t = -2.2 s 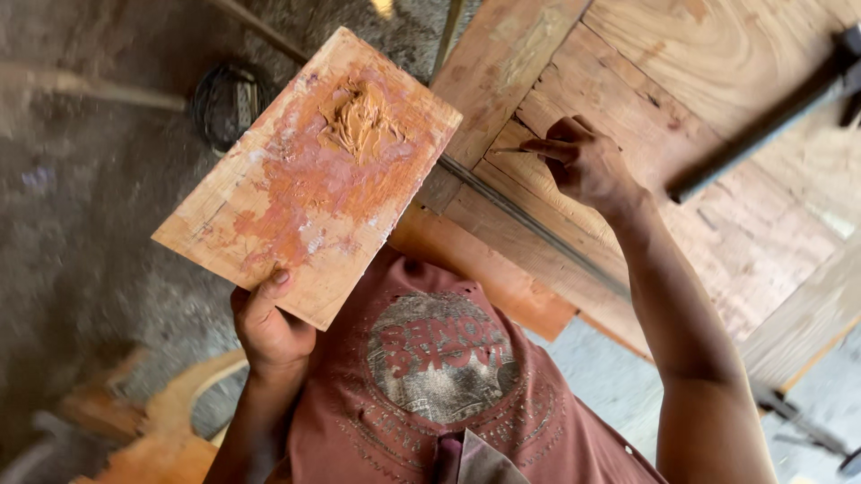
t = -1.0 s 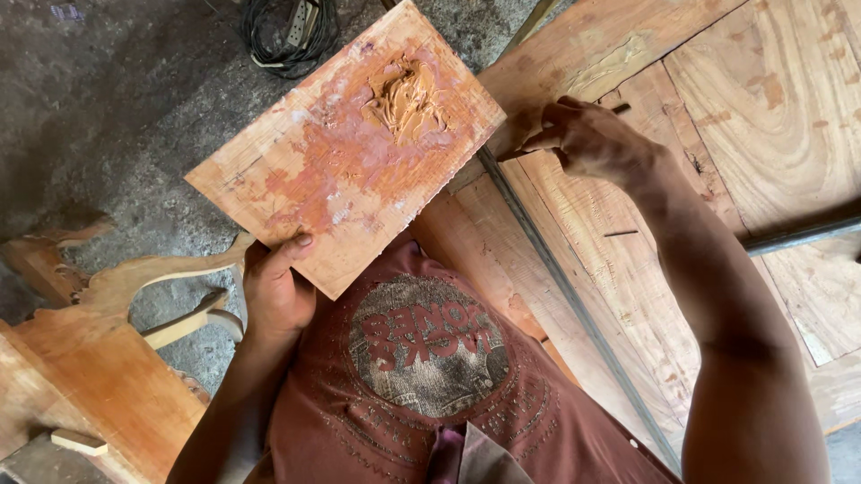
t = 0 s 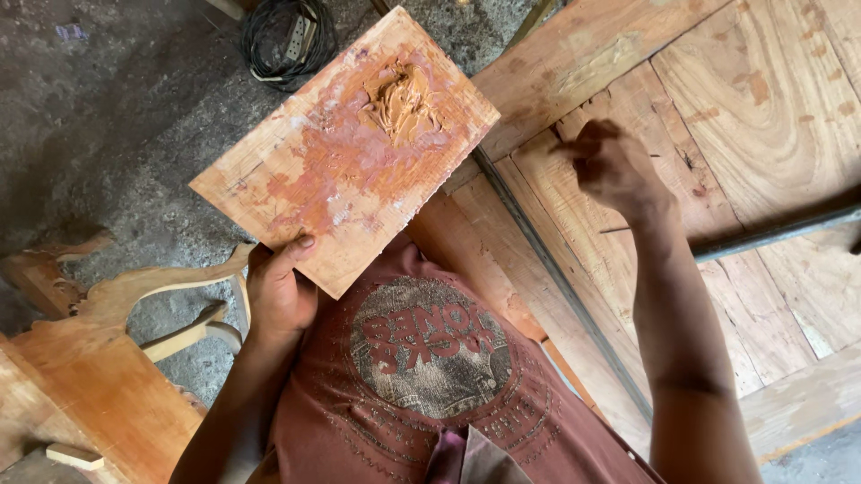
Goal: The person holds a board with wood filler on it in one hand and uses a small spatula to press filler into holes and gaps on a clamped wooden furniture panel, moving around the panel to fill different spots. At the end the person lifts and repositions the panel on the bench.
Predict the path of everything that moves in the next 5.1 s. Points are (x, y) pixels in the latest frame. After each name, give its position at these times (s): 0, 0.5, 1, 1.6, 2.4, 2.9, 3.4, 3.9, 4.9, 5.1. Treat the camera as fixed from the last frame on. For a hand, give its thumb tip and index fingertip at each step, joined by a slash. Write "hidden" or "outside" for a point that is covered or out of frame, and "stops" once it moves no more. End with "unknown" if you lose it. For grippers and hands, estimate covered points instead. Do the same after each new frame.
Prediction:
wooden board with filler: (347, 153) (350, 159) (341, 151) (365, 156) (437, 202) (442, 202) (444, 194) stops
small spatula: (568, 148) (576, 159) (544, 166) (503, 318) (515, 311) (496, 264) (550, 332) (547, 318) (534, 309) (534, 309)
left hand: (305, 241)/(298, 209) (305, 241)/(306, 221) (265, 217)/(281, 209) (264, 181)/(288, 164) (349, 207)/(368, 192) (356, 224)/(374, 202) (359, 210)/(372, 188) stops
right hand: (565, 147)/(541, 155) (598, 169)/(575, 154) (568, 159)/(541, 153) (493, 344)/(502, 329) (512, 329)/(516, 313) (501, 299)/(502, 270) (539, 352)/(549, 339) (542, 345)/(548, 329) (534, 336)/(543, 317) (531, 337)/(541, 319)

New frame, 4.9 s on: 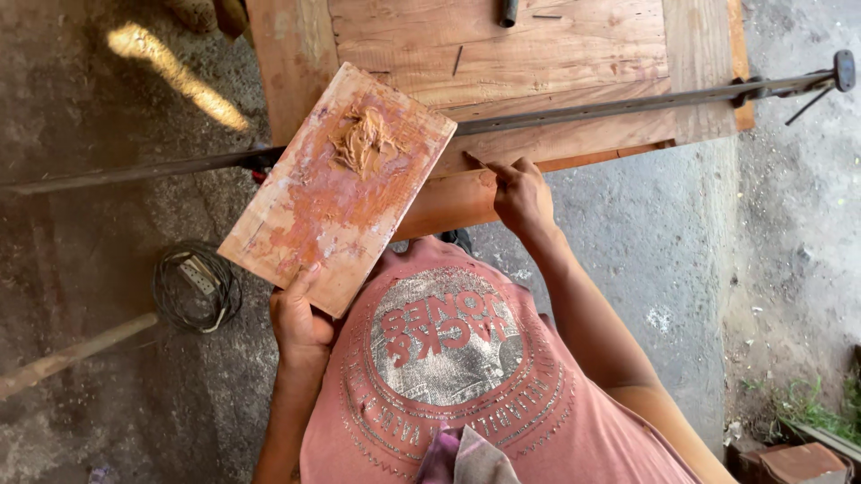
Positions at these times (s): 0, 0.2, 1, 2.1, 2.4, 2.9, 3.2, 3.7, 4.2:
small spatula: (483, 164) (482, 164) (482, 166) (495, 165) (495, 168) (487, 163) (544, 159) (535, 165) (562, 161)
right hand: (506, 175)/(493, 160) (506, 178)/(494, 162) (505, 179)/(491, 165) (512, 185)/(504, 166) (515, 187)/(506, 169) (505, 179)/(495, 163) (554, 178)/(549, 162) (559, 183)/(551, 166) (579, 176)/(574, 160)

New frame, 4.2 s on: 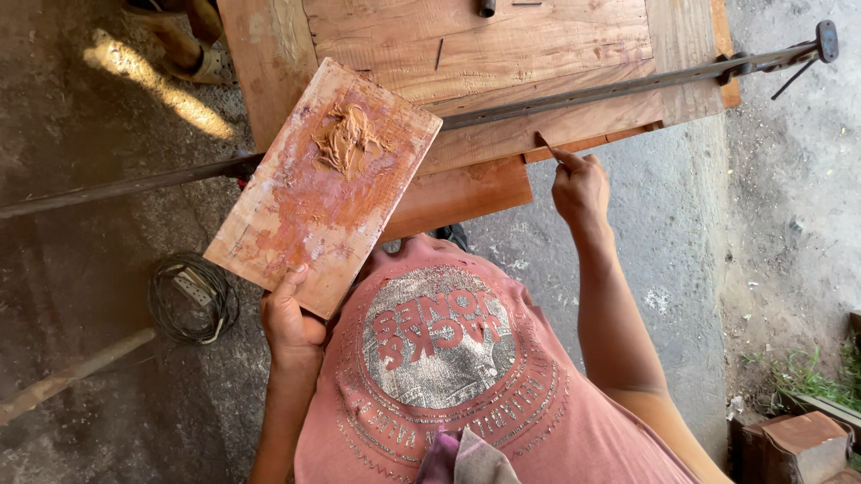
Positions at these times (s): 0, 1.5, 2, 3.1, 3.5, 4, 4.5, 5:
wooden board with filler: (324, 187) (316, 190) (289, 233) (406, 409) (462, 391) (591, 322) (612, 270) (552, 190)
small spatula: (550, 149) (577, 133) (592, 154) (605, 282) (640, 278) (745, 217) (754, 192) (747, 92)
left hand: (300, 268)/(295, 250) (291, 266)/(293, 249) (266, 322)/(259, 297) outside/(406, 459) (484, 463)/(448, 438) (614, 397)/(565, 372) (628, 354)/(579, 328) (547, 262)/(516, 242)
right hand: (568, 163)/(562, 148) (593, 146)/(585, 131) (604, 170)/(600, 156) (621, 290)/(611, 283) (658, 285)/(648, 277) (766, 227)/(757, 219) (774, 202)/(766, 194) (759, 106)/(757, 100)

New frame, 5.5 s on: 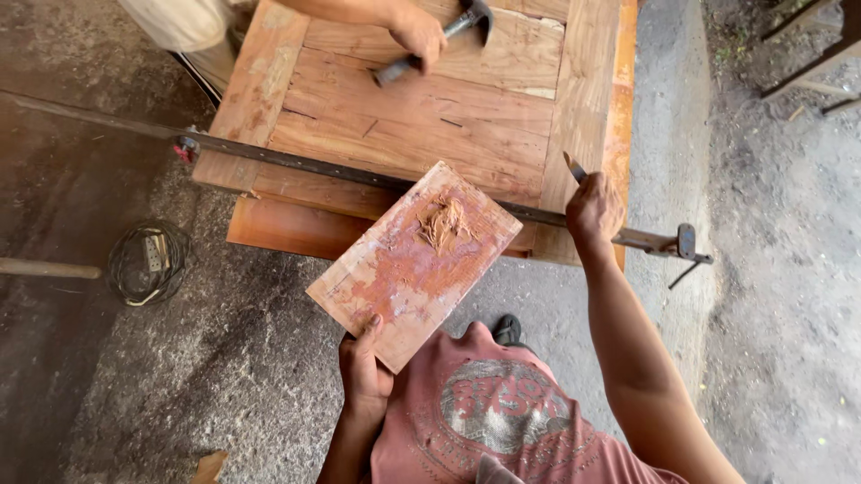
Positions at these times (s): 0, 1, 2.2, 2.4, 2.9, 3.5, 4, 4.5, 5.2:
wooden board with filler: (416, 266) (422, 259) (422, 258) (421, 260) (418, 262) (414, 261) (418, 241) stops
small spatula: (576, 169) (573, 172) (572, 173) (572, 172) (572, 174) (571, 178) (568, 185) (572, 188) (558, 204)
left hand: (375, 319)/(371, 303) (382, 312)/(381, 299) (384, 310)/(389, 302) (382, 309)/(384, 298) (381, 311)/(381, 299) (368, 304)/(366, 290) (392, 291)/(392, 277) (425, 309)/(412, 301) (440, 312)/(422, 310)
right hand: (586, 175)/(588, 180) (584, 179)/(585, 187) (582, 179)/(585, 188) (580, 178)/(583, 184) (581, 180)/(583, 186) (579, 182)/(580, 188) (580, 196)/(578, 196) (591, 189)/(578, 184) (570, 197)/(554, 198)

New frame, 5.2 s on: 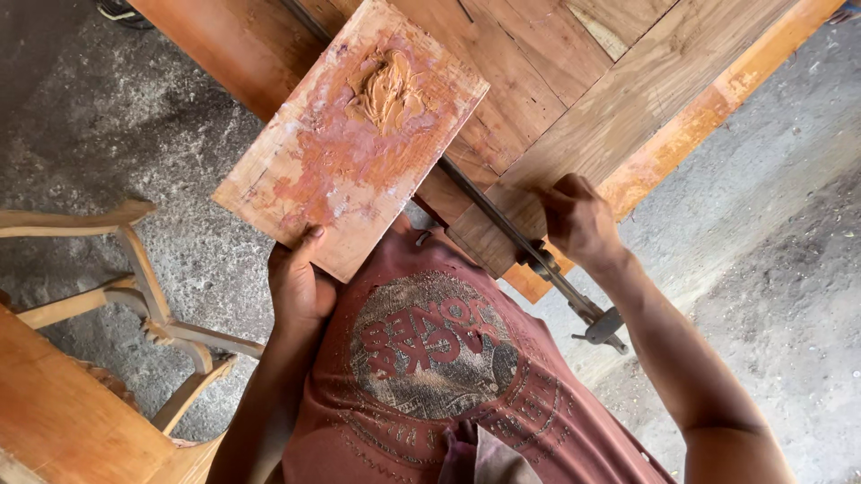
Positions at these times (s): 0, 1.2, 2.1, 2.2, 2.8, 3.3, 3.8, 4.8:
small spatula: (535, 191) (540, 171) (563, 162) (564, 172) (547, 184) (537, 173) (548, 167) (525, 171)
right hand: (553, 191)/(536, 182) (566, 171)/(543, 168) (592, 165)/(570, 155) (579, 188)/(560, 173) (559, 192)/(544, 179) (563, 183)/(550, 167) (557, 188)/(543, 175) (552, 176)/(524, 162)

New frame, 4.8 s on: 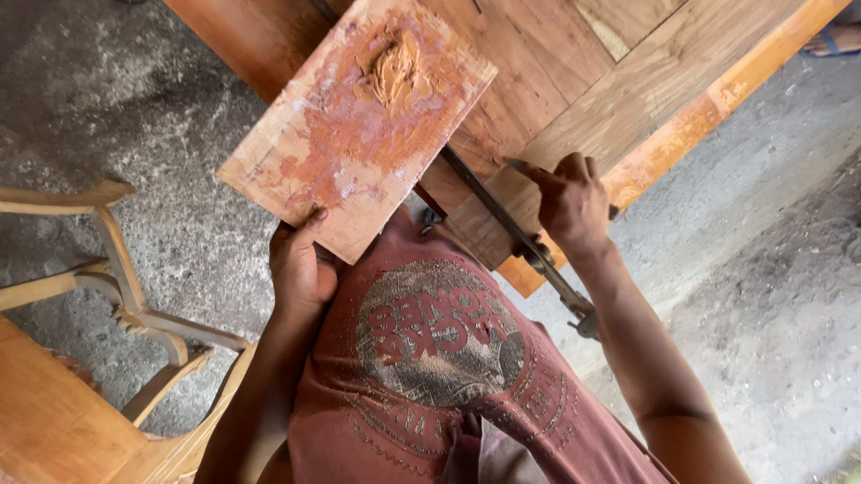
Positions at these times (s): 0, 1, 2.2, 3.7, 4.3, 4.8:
wooden board with filler: (358, 125) (359, 127) (358, 116) (359, 112) (171, 38) (49, 24)
small spatula: (525, 168) (505, 172) (521, 137) (574, 132) outside outside
metal nail: (476, 5) (476, 5) (476, 5) (476, 5) outside outside
left hand: (323, 214)/(310, 190) (323, 211)/(309, 189) (322, 207)/(308, 185) (319, 196)/(311, 176) (148, 169)/(130, 141) (30, 131)/(19, 102)
right hand: (551, 174)/(524, 159) (526, 185)/(514, 168) (525, 142)/(505, 138) (589, 147)/(580, 131) (504, 21)/(523, 22) outside

